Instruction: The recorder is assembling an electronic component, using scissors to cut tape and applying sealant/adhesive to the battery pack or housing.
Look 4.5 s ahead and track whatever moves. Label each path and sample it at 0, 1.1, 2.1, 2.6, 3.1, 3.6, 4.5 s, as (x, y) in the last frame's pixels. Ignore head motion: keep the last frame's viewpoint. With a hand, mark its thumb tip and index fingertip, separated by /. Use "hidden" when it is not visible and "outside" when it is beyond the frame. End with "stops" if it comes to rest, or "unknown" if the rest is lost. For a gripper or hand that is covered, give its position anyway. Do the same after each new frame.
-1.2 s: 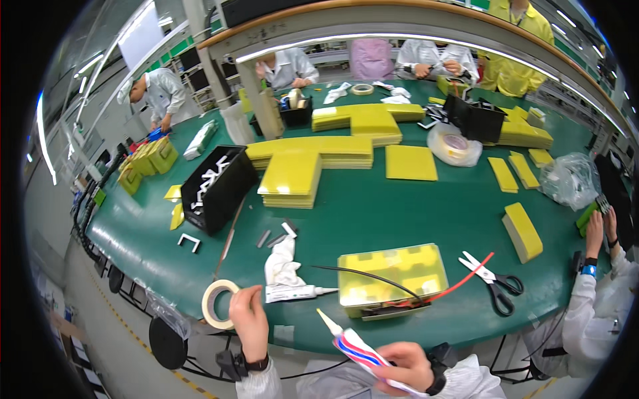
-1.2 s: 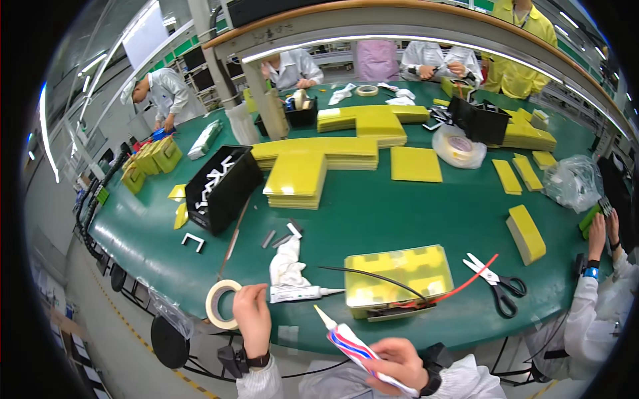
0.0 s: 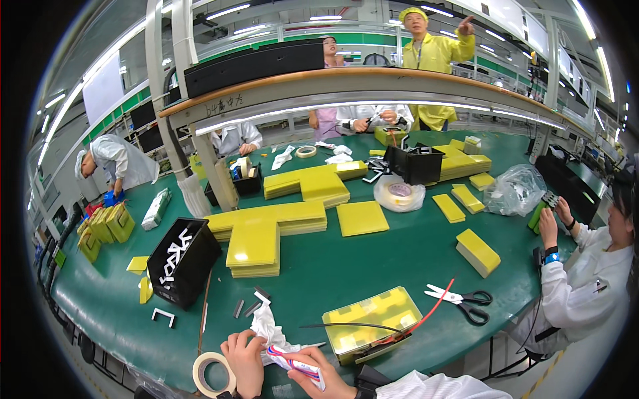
red, white and blue sealant tube: (298, 365) (448, 367) (427, 373) (427, 373) (427, 373) (410, 384) (408, 384)
left hand: (264, 348)/(263, 343) (243, 343)/(238, 335) (245, 343)/(244, 339) stops
right hand: (290, 372)/(285, 359) (481, 386)/(465, 372) outside/(437, 398) outside/(437, 398) outside/(438, 398) outside outside

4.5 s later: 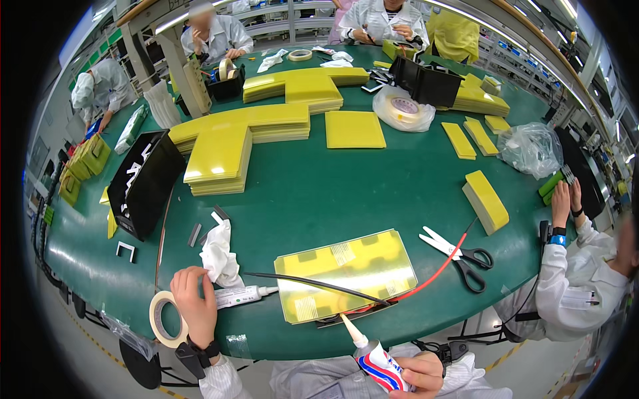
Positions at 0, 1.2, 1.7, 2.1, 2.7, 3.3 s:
red, white and blue sealant tube: (382, 368) (407, 361) outside (209, 307) (192, 291) (192, 291)
yellow battery pack with red and black wires: (345, 276) (345, 276) (345, 276) (345, 276) (345, 276) (330, 276)
right hand: outside/(387, 395) outside/(408, 386) outside (233, 318)/(209, 291) (295, 383)/(282, 367) (369, 294)/(362, 242)

